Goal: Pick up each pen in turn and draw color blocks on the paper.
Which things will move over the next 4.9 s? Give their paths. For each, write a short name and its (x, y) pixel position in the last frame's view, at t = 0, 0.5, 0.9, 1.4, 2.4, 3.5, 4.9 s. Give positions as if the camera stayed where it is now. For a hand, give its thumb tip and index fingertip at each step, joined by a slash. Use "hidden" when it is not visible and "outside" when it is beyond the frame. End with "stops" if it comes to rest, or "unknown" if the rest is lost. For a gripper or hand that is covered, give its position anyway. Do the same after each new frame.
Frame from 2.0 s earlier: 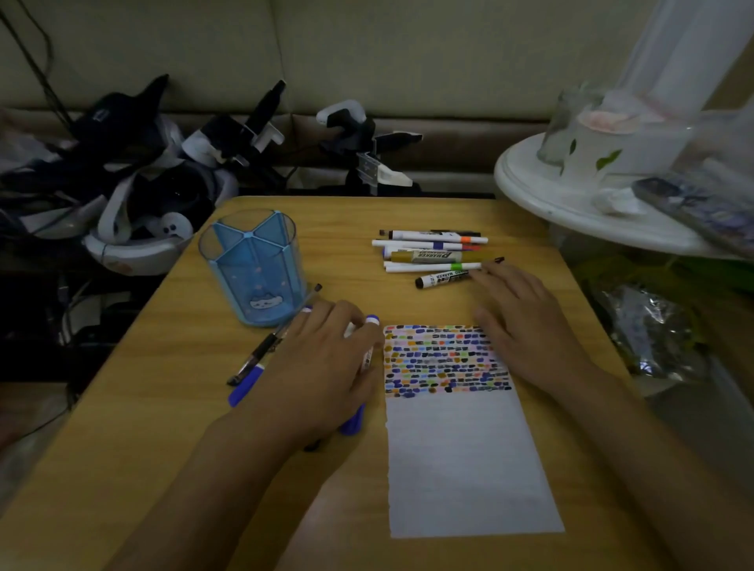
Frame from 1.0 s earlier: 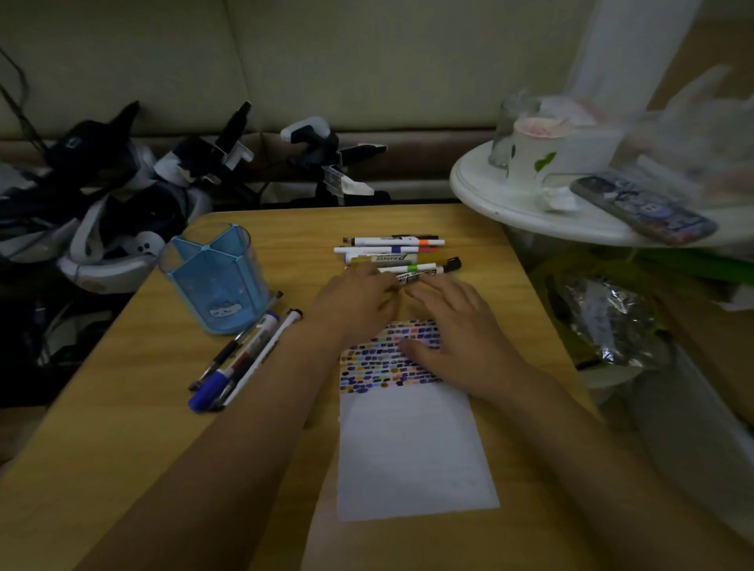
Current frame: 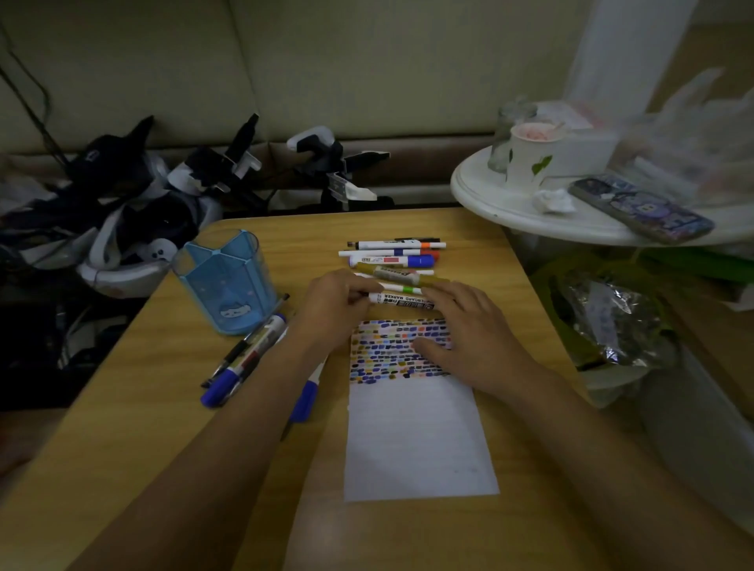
white whiteboard marker with black cap: (408, 301) (399, 314) (412, 306) (412, 330) (440, 329) (428, 348) (428, 348)
left hand: (367, 296)/(381, 284) (346, 319)/(361, 296) (351, 320)/(360, 288) (374, 347)/(382, 334) (358, 353)/(369, 333) (370, 402)/(372, 345) (369, 402)/(373, 347)
right hand: (410, 337)/(420, 281) (399, 322)/(393, 298) (389, 320)/(384, 325) (391, 317)/(387, 337) (415, 315)/(395, 330) (388, 371)/(384, 361) (387, 371)/(382, 364)

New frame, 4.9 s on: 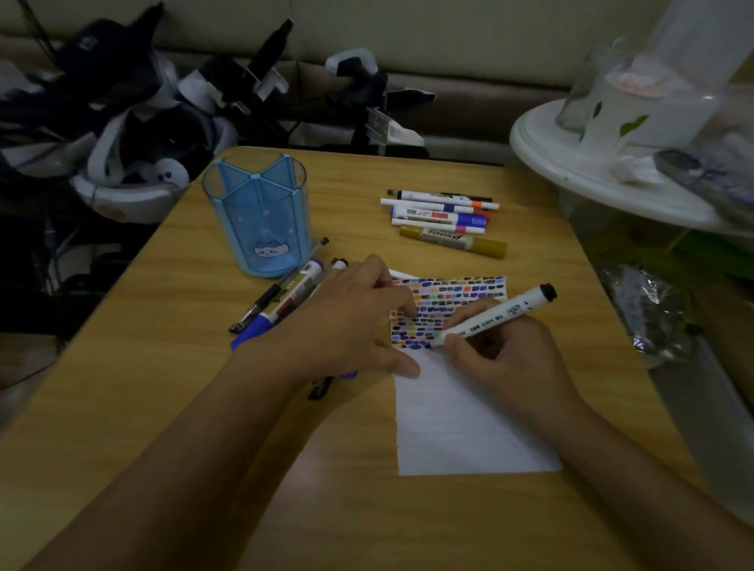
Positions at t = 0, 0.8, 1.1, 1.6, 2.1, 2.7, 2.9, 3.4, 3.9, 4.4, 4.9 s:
white whiteboard marker with black cap: (492, 317) (492, 318) (493, 317) (492, 319) (491, 322) (494, 319) (493, 321) (494, 322) (492, 322) (519, 303) (525, 282)
left hand: (424, 368)/(425, 309) (424, 368)/(426, 309) (424, 369)/(425, 309) (424, 368)/(425, 309) (424, 368)/(425, 309) (424, 370)/(425, 310) (424, 369)/(426, 310) (424, 369)/(426, 310) (422, 370)/(424, 311) (422, 370)/(425, 310) (378, 290)/(417, 240)
right hand: (445, 337)/(443, 329) (444, 340)/(443, 331) (444, 338)/(443, 331) (442, 339)/(442, 332) (442, 340)/(442, 333) (442, 338)/(445, 333) (441, 339)/(443, 332) (441, 341)/(441, 333) (443, 342)/(443, 334) (466, 314)/(468, 301) (481, 284)/(489, 282)

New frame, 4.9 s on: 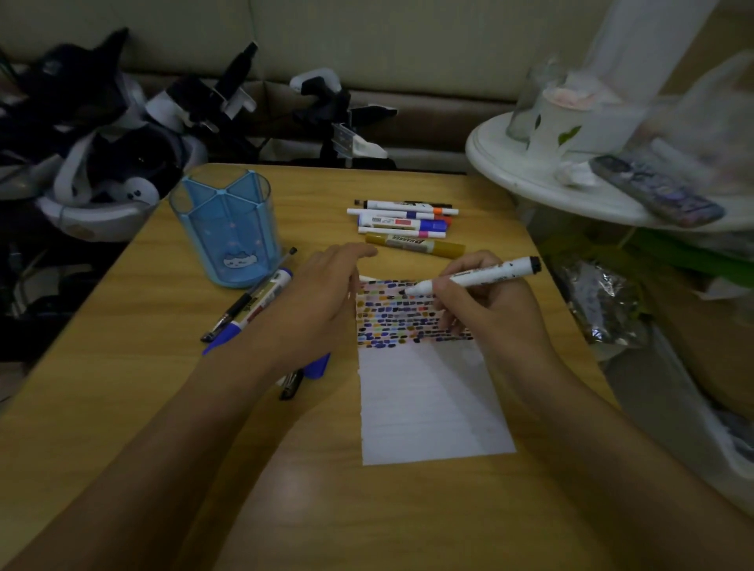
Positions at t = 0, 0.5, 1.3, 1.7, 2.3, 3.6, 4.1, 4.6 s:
white whiteboard marker with black cap: (474, 278) (449, 281) (417, 288) (413, 291) (398, 285) (278, 298) (270, 306) (261, 313)
lined paper sheet with color blocks: (424, 361) (424, 361) (424, 361) (424, 361) (424, 361) (424, 361) (424, 361) (430, 346)
left hand: (343, 293)/(378, 245) (367, 307)/(395, 236) (366, 303)/(375, 282) (372, 308)/(375, 292) (389, 299)/(390, 269) (274, 300)/(262, 292) (338, 293)/(342, 277) (392, 341)/(399, 299)
right hand: (435, 282)/(442, 280) (430, 276)/(430, 276) (408, 285)/(406, 281) (403, 287)/(401, 286) (402, 265)/(392, 286) (459, 267)/(454, 250) (449, 268)/(443, 237) (448, 262)/(436, 247)

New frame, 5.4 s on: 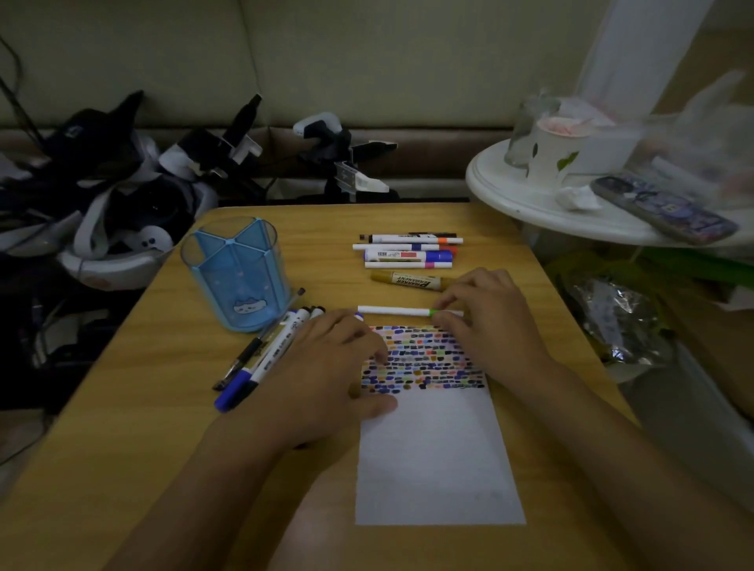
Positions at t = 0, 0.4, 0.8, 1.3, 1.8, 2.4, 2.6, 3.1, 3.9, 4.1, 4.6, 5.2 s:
thin white pen with green band: (408, 312) (404, 299) (466, 345) (450, 342) (505, 316) (471, 344) (468, 349) (464, 355) stops
left hand: (403, 395)/(397, 354) (429, 363)/(421, 331) (422, 365)/(437, 349) (404, 359)/(423, 343) (316, 314)/(357, 275) (416, 414)/(407, 340) stops
right hand: (433, 311)/(432, 303) (427, 322)/(418, 333) (444, 315)/(434, 343) (436, 332)/(424, 346) (483, 302)/(464, 319) (431, 363)/(430, 359) (426, 371)/(424, 367) (426, 378)/(423, 380) stops

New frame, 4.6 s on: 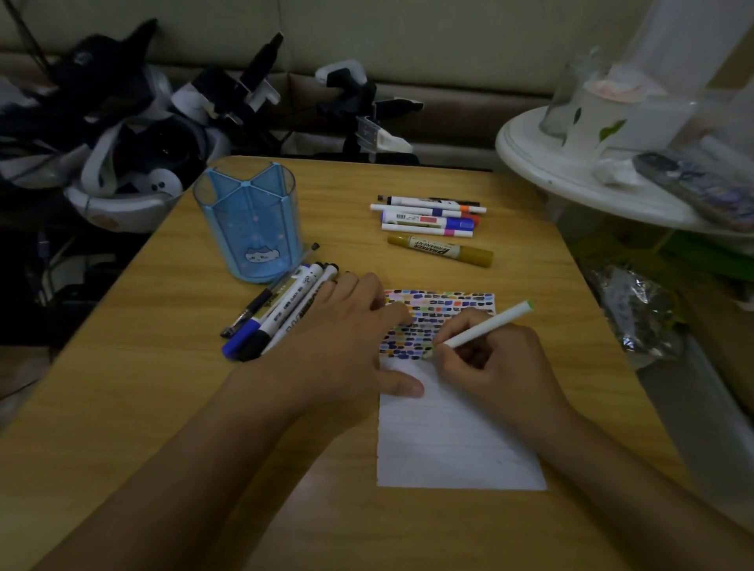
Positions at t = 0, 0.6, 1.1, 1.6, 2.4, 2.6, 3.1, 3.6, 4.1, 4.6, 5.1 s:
thin white pen with green band: (481, 328) (483, 327) (483, 327) (482, 328) (510, 321) (520, 317) (514, 315) (510, 307) (473, 315) (437, 319) (373, 295)
left hand: (429, 381)/(419, 306) (428, 383)/(419, 308) (429, 380)/(418, 308) (429, 382)/(420, 309) (423, 343)/(425, 282) (361, 325)/(406, 258) (370, 313)/(382, 281) (388, 313)/(396, 297) (392, 325)/(401, 309) (365, 330)/(373, 311) (345, 328)/(350, 304)
right hand: (436, 350)/(435, 350) (439, 349)/(438, 349) (437, 351)/(438, 349) (438, 349)/(437, 349) (456, 319)/(452, 314) (466, 304)/(463, 306) (458, 304)/(452, 304) (454, 296)/(449, 297) (429, 307)/(427, 309) (399, 311)/(392, 317) (387, 288)/(372, 307)

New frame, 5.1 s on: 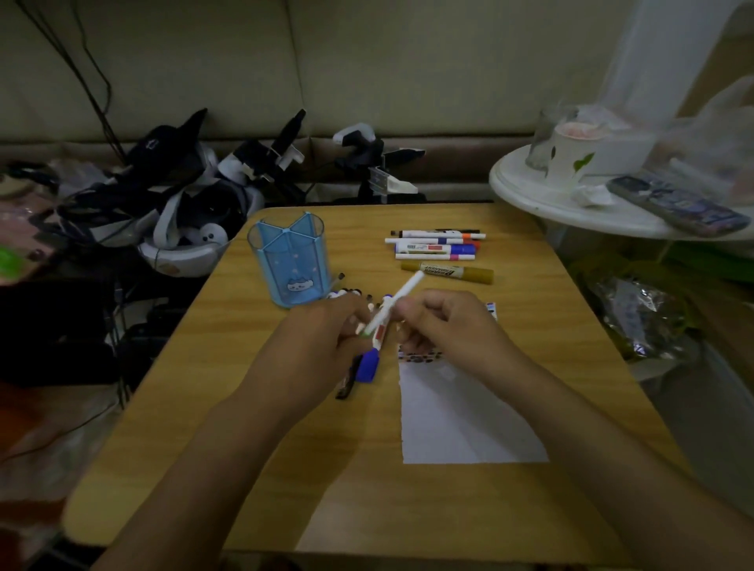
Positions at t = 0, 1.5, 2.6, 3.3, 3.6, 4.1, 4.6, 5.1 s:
thin white pen with green band: (390, 304) (358, 308) hidden (349, 327) (349, 327) (349, 327) (349, 327) hidden
gold paint marker: (447, 271) (441, 282) (438, 327) (479, 327) (471, 324) (466, 320) (469, 328) (507, 309)
left hand: (370, 335)/(373, 316) (358, 334)/(363, 324) (440, 330)/(436, 311) (466, 333)/(461, 345) (462, 332)/(454, 340) (463, 327)/(463, 340) (466, 334)/(473, 343) (443, 363)/(442, 297)
right hand: (401, 301)/(391, 318) (462, 301)/(456, 292) (439, 344)/(434, 327) (462, 313)/(461, 328) (450, 305)/(454, 343) (452, 304)/(457, 337) (463, 315)/(467, 349) (504, 291)/(488, 317)

